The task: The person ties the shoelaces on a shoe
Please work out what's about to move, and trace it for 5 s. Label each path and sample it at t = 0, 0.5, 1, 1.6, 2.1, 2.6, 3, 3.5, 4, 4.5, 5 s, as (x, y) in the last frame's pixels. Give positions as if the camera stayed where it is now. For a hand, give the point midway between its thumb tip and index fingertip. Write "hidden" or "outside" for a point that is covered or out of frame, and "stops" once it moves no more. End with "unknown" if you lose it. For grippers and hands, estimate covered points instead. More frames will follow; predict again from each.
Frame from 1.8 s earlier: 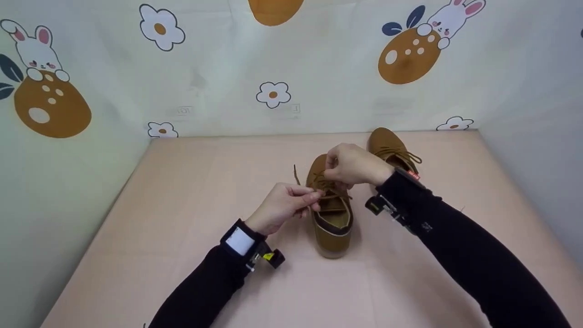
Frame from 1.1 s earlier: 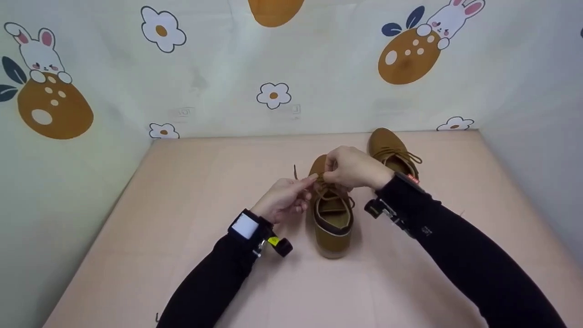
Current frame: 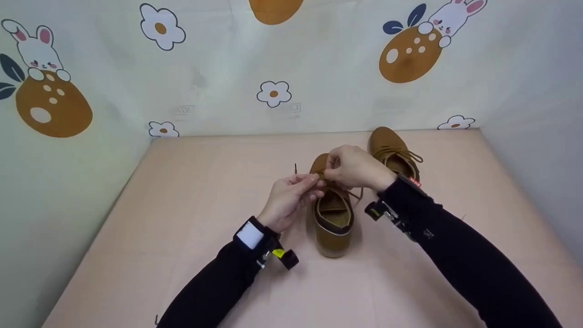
left hand: (317, 182) (324, 197) (319, 188) (317, 185) (316, 185) (319, 184) (314, 175) (320, 181) (323, 184) (321, 183) (312, 182)
right hand: (326, 177) (323, 181) (321, 193) (334, 199) (333, 185) (329, 184) (328, 182) (325, 180) (327, 180) (327, 189) (338, 185)

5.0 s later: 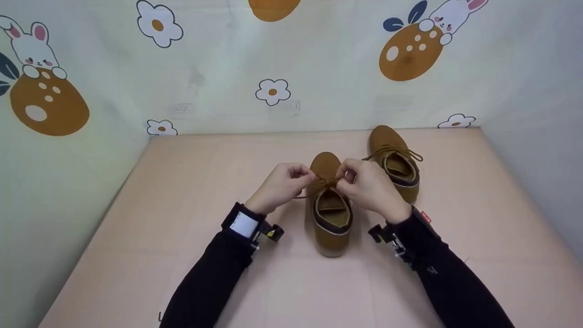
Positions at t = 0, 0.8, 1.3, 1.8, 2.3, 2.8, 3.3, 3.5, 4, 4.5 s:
left hand: (311, 181) (307, 182) (289, 185) (304, 189) (295, 194) (291, 194) (294, 192) (292, 197) (278, 199) (290, 195)
right hand: (337, 184) (337, 184) (352, 186) (345, 191) (354, 184) (359, 187) (346, 191) (349, 193) (356, 196) (355, 189)

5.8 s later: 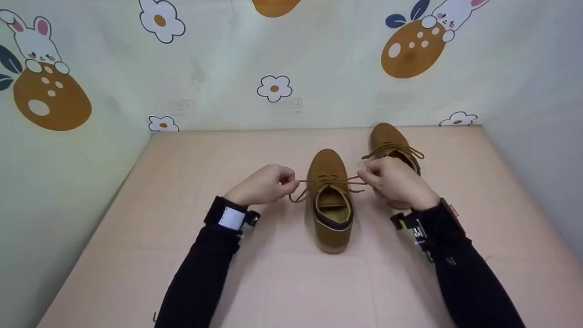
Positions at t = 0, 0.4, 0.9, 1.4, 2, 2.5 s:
left hand: (289, 191) (287, 194) (284, 198) (286, 203) (312, 209) (311, 201)
right hand: (362, 181) (361, 187) (367, 194) (362, 195) (346, 205) (340, 207)

